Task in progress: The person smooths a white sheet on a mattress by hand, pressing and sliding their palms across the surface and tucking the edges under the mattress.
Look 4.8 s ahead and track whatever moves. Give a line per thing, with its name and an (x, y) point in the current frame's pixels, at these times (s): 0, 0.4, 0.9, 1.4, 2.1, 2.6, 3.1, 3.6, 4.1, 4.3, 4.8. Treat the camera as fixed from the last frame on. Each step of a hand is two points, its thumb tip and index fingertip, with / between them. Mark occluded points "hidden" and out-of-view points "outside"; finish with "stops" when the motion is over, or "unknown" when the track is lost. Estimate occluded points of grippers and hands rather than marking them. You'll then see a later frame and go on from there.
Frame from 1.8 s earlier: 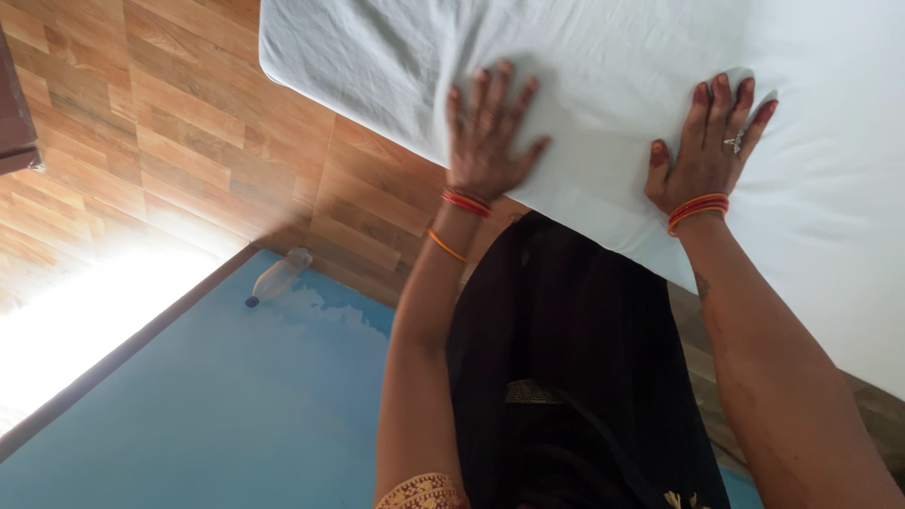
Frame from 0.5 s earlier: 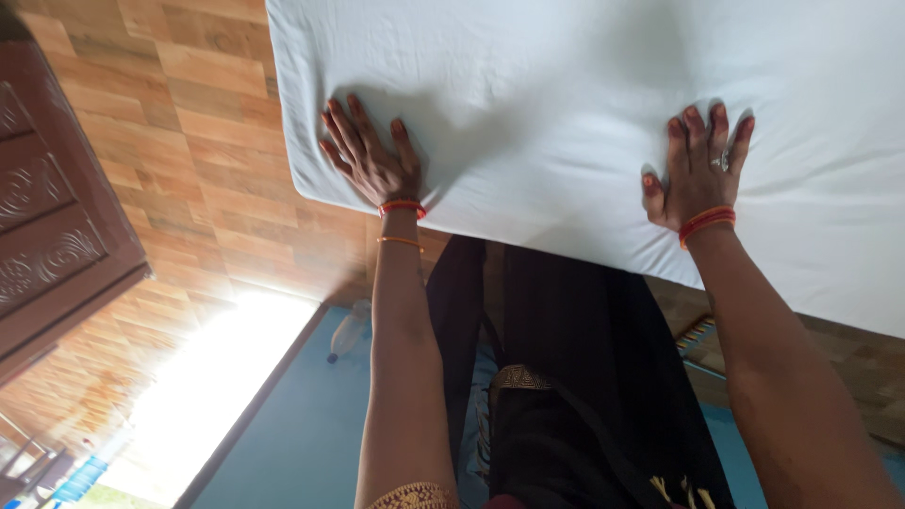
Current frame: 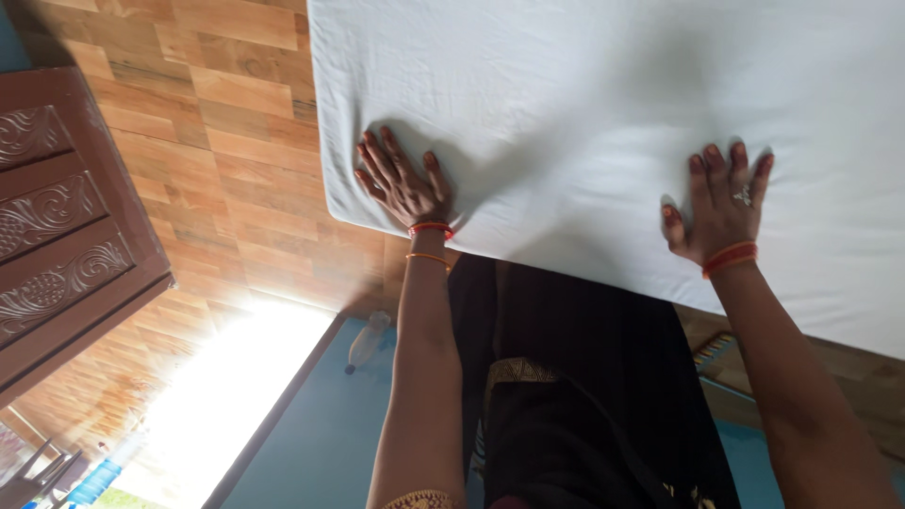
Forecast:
white bed sheet: (629, 141) (590, 141) (574, 148) (539, 169) (533, 174) (546, 162) (550, 156) (551, 153) (516, 162) (507, 160) (553, 152)
left hand: (426, 150)/(378, 128) (426, 151)/(378, 129) (425, 154)/(377, 132) (420, 168)/(378, 141) (441, 249)/(431, 229) (425, 249)/(420, 223) (396, 240)/(385, 213) (396, 249)/(386, 222) (387, 145)/(359, 103) (388, 98)/(351, 52) (392, 6)/outside
right hand: (669, 203)/(697, 161) (594, 137)/(642, 87) (512, 176)/(532, 131) (523, 166)/(548, 119) (531, 172)/(544, 119) (526, 169)/(541, 118) (522, 167)/(549, 119) (517, 172)/(548, 123) (521, 169)/(544, 116) (524, 165)/(545, 115) (519, 174)/(544, 127)

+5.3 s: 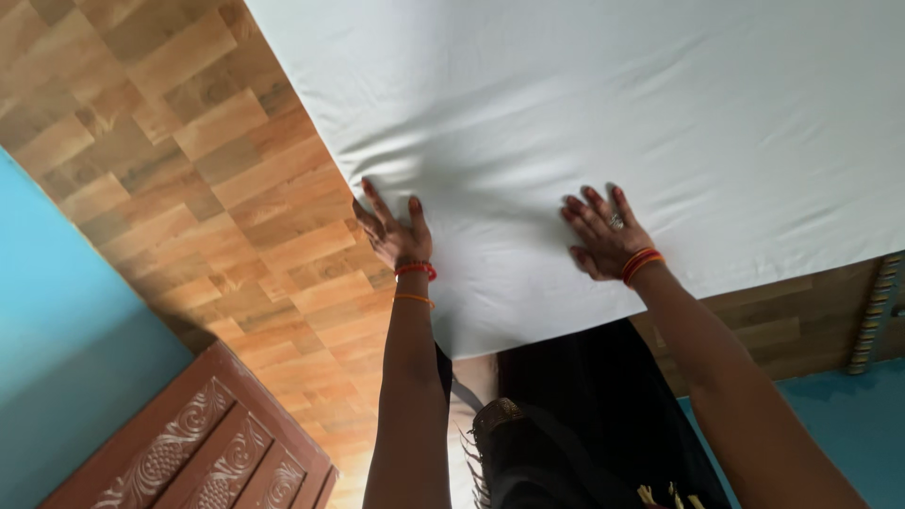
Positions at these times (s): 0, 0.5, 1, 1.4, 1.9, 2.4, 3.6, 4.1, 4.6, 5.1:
white bed sheet: (594, 141) (578, 124) (534, 167) (501, 207) (516, 216) (517, 216) (506, 163) (502, 164) (486, 167) (471, 187)
left hand: (414, 195)/(362, 179) (412, 193)/(360, 179) (415, 195)/(361, 179) (399, 213)/(357, 200) (406, 276)/(429, 267) (408, 290)/(433, 282) (359, 119)/(358, 153) (353, 117)/(357, 147) (353, 117)/(353, 146) (333, 165)/(343, 142)
right hand: (575, 249)/(567, 208) (575, 250)/(566, 210) (495, 203)/(544, 177) (490, 194)/(534, 173) (488, 201)/(533, 180) (488, 199)/(534, 178) (489, 206)/(538, 179) (486, 201)/(528, 174) (407, 195)/(449, 167) (408, 198)/(453, 167)

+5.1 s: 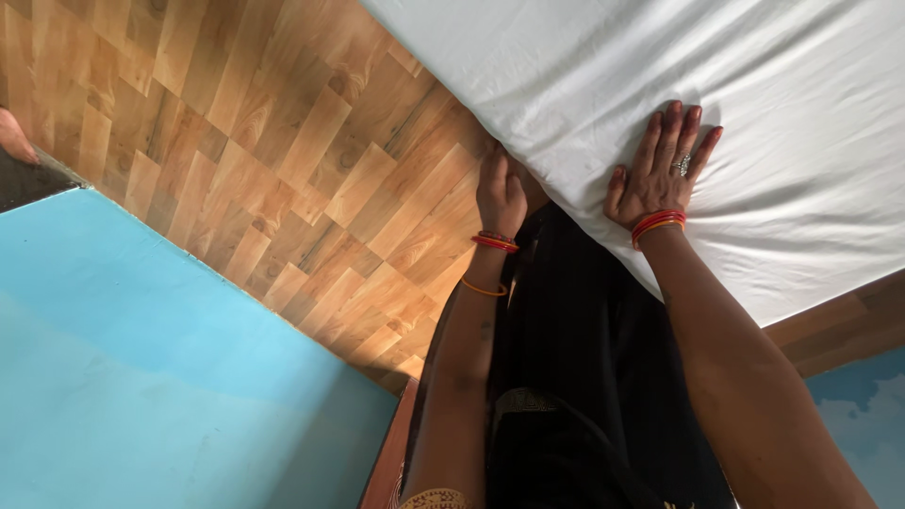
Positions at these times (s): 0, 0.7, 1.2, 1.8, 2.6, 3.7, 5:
white bed sheet: (693, 127) (674, 135) (677, 123) (648, 125) (684, 98) outside outside
left hand: (510, 171)/(512, 142) (516, 180)/(511, 165) (523, 198)/(528, 178) (519, 185)/(520, 175) outside outside outside
right hand: (620, 170)/(666, 111) (621, 174)/(670, 111) (622, 172)/(672, 109) (622, 166)/(674, 108) (628, 174)/(671, 117) outside outside

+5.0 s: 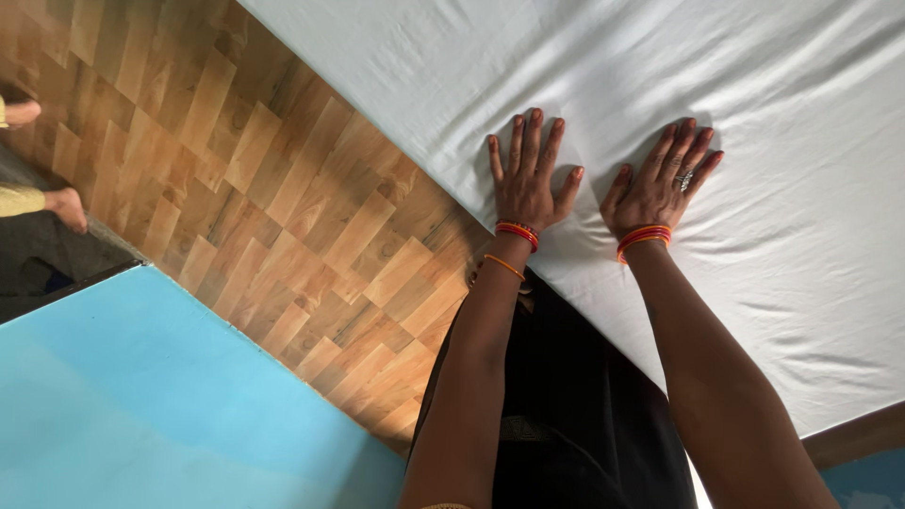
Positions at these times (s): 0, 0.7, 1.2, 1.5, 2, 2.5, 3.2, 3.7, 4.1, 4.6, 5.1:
white bed sheet: (665, 156) (601, 186) (621, 193) (627, 185) (629, 184) (626, 185) (615, 184) (617, 179) (615, 187) (576, 157) (559, 114)
left hand: (578, 167)/(558, 118) (425, 160)/(390, 131) (492, 246)/(500, 230) (493, 247)/(502, 224) (477, 246)/(484, 229) (460, 223)/(465, 206) (436, 182)/(425, 157) (459, 189)/(444, 159) (485, 217)/(465, 185) (455, 88)/(432, 36) unknown
right hand: (629, 169)/(682, 125) (647, 167)/(691, 131) (658, 168)/(693, 133) (651, 165)/(690, 130) (648, 166)/(692, 128) (660, 168)/(698, 135) (647, 168)/(691, 130) (652, 170)/(693, 134) (650, 172)/(693, 138) (643, 173)/(690, 137) (634, 173)/(683, 129)

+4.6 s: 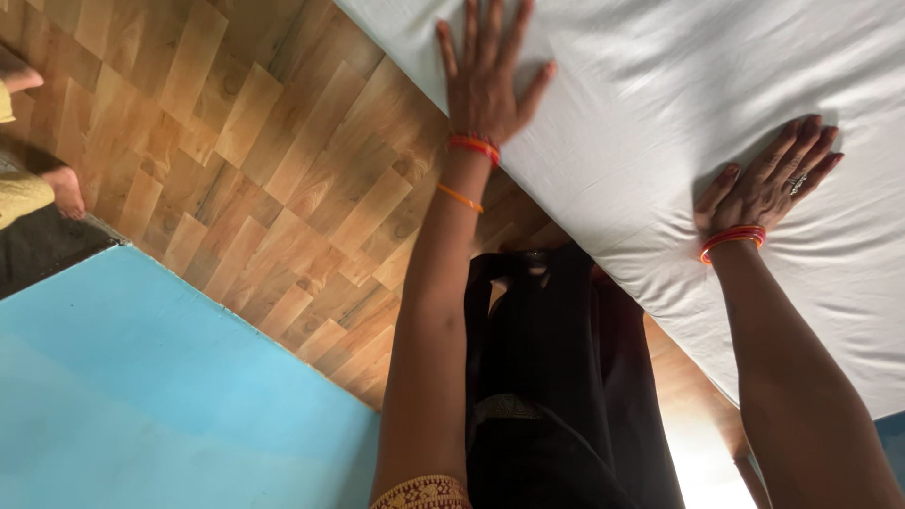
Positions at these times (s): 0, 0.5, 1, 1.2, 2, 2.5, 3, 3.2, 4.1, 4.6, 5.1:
white bed sheet: (693, 156) (679, 107) (664, 55) (658, 57) (618, 84) (596, 111) (600, 103) (604, 103) (596, 91) (581, 60) (565, 33)
right hand: (737, 169)/(804, 134) (734, 171)/(805, 127) (727, 166)/(800, 123) (638, 138)/(723, 107) (494, 128)/(531, 68) (504, 128)/(537, 63) (497, 123)/(539, 62) (497, 123)/(540, 64) outside stops

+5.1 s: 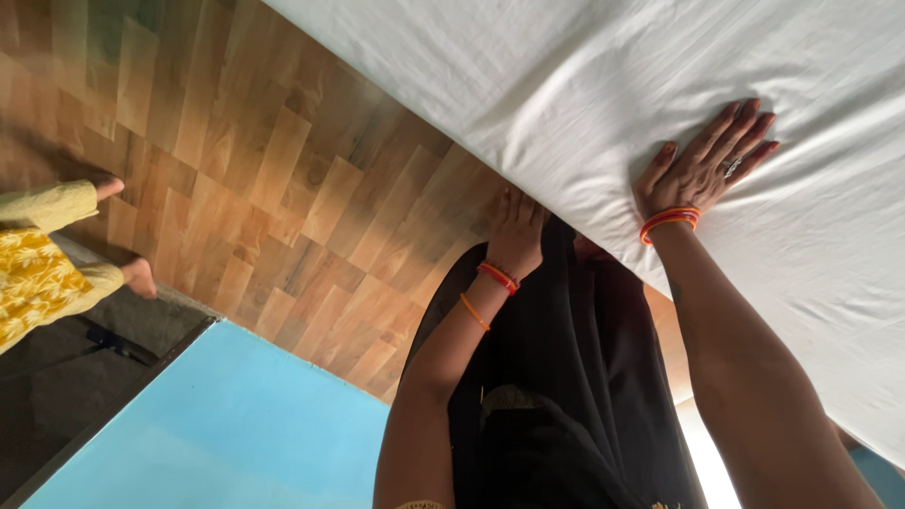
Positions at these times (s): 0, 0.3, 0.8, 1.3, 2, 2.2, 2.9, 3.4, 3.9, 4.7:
white bed sheet: (686, 156) (673, 159) (654, 142) (643, 114) (621, 16) (611, 15) outside outside outside (484, 2)
left hand: (532, 227)/(535, 195) (536, 235)/(539, 207) (585, 127)/(576, 55) outside outside outside outside outside outside outside
right hand: (678, 145)/(740, 112) (680, 148)/(739, 117) (679, 142)/(739, 110) (675, 151)/(742, 108) (662, 162)/(731, 117) (658, 166)/(724, 126) (554, 150)/(587, 101) (745, 9)/outside (550, 48)/outside (571, 23)/outside

